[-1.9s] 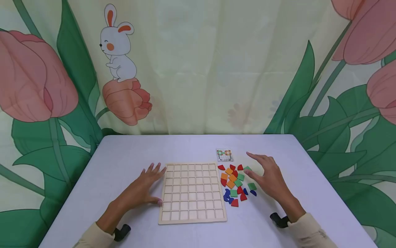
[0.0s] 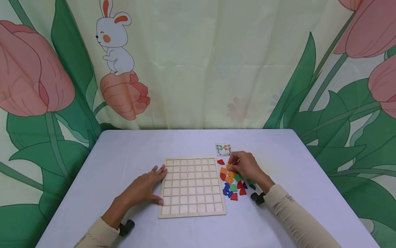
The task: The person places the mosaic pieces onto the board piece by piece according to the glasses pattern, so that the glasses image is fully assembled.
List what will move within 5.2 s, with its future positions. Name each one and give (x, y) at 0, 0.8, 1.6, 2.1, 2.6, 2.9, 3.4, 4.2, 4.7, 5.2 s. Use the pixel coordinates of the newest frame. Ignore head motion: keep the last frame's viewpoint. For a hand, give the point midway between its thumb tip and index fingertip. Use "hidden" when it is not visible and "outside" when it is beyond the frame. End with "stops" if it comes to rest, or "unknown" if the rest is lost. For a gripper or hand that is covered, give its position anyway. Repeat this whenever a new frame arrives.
orange square tile: (229, 167) (215, 172) stops
red quarter-circle tile: (221, 162) (221, 162) (221, 162) (221, 162) (220, 161) (220, 163) (222, 162) (216, 163) (213, 165) (212, 166)
right hand: (231, 167) (218, 171) (216, 172) (226, 164) (223, 162) (223, 164) (222, 163) (220, 164) (217, 165) (215, 167)

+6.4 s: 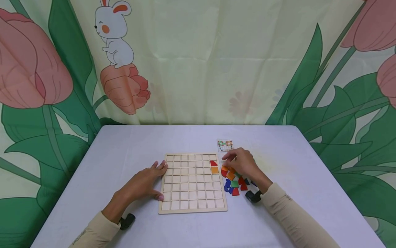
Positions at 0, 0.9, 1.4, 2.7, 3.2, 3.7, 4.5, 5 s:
orange square tile: (225, 168) (225, 169) (216, 164) (206, 163) stops
red quarter-circle tile: hidden hidden hidden hidden (235, 157) (237, 159) (228, 160) (208, 162)
right hand: (225, 163) (227, 167) (220, 163) (211, 162) (233, 158) (240, 159) (231, 159) (213, 160)

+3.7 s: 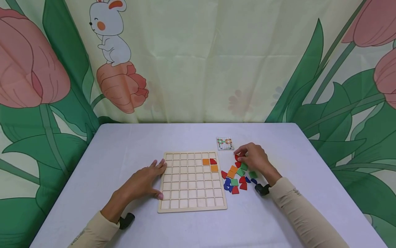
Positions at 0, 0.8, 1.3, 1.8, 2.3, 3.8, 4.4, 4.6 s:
red quarter-circle tile: (236, 157) (227, 158) (207, 160) (200, 163) stops
orange square tile: (233, 169) (233, 169) (233, 169) hidden hidden (234, 171) (226, 167) (215, 166)
right hand: (239, 157) (230, 157) (212, 158) (203, 161) (202, 162) (235, 171) (229, 166) (220, 165)

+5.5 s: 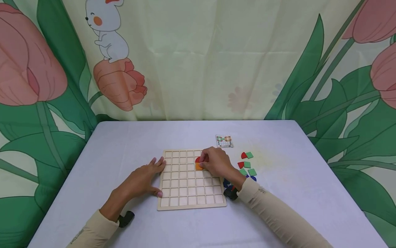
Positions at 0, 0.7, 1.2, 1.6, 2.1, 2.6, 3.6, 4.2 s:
red quarter-circle tile: (223, 172) (223, 172) (223, 172) (223, 170) (223, 167) (222, 165) (200, 172) (199, 173)
right hand: (202, 165) (202, 165) (219, 163) (224, 171) (224, 169) (224, 166) (201, 172) (202, 173)

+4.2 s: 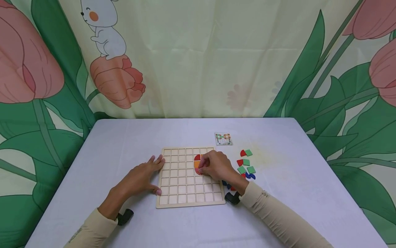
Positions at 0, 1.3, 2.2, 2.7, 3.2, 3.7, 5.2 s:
orange square tile: (229, 172) (229, 172) (229, 171) (218, 169) (207, 170) stops
right hand: (201, 171) (229, 163) (232, 171) (221, 169) (210, 170) (209, 171) (242, 162)

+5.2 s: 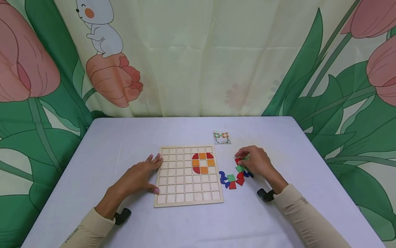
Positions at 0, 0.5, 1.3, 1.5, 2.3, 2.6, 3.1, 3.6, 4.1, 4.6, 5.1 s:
red quarter-circle tile: (238, 161) (236, 163) (213, 168) stops
small blue tile: (222, 174) (222, 174) (222, 174) (222, 174) (222, 174) (222, 174) (223, 174) (220, 174) (219, 173) (213, 177) (211, 177)
right hand: (239, 161) (237, 163) (214, 168) (213, 169) (219, 167) (223, 172) (223, 174) (218, 172) (217, 171) (214, 175) (212, 177)

